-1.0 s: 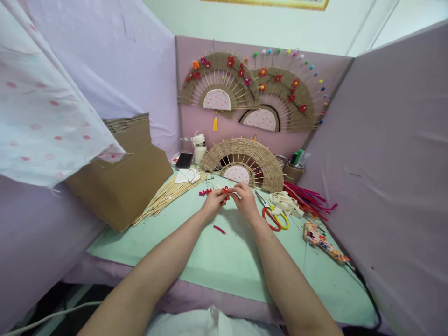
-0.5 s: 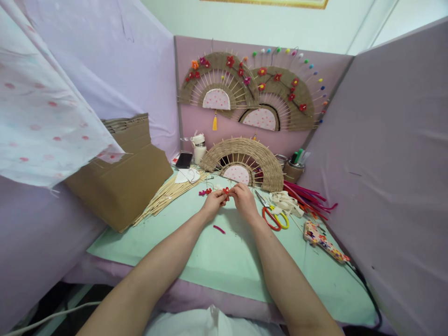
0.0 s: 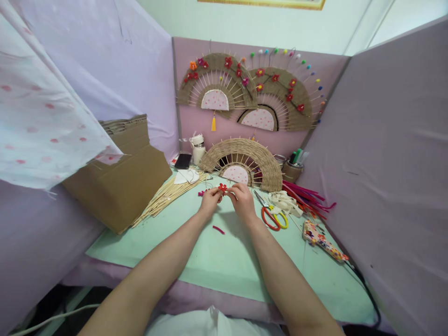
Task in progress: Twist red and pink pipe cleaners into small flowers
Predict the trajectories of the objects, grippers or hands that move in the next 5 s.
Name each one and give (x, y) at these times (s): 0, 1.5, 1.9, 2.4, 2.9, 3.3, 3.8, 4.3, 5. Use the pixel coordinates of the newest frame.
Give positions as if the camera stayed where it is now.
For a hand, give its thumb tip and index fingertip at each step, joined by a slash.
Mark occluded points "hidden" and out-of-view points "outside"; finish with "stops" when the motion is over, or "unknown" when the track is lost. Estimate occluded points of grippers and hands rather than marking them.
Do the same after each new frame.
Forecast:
red pipe cleaner flower: (223, 189) (226, 190) (228, 192) (228, 194) (231, 197) (230, 201) (230, 205) (230, 210) (223, 189)
left hand: (225, 190)/(225, 194) (226, 191)/(228, 194) (228, 194)/(228, 199) (227, 197)/(228, 201) (229, 200)/(230, 204) (230, 203)/(230, 207) (230, 208)/(229, 211) (229, 214)/(228, 216) (226, 191)/(226, 194)
right hand: (228, 191)/(226, 191) (235, 186)/(232, 187) (232, 190)/(230, 192) (233, 192)/(232, 194) (235, 191)/(232, 194) (233, 196)/(232, 198) (233, 195)/(228, 196) (229, 205)/(228, 206) (235, 188)/(233, 187)

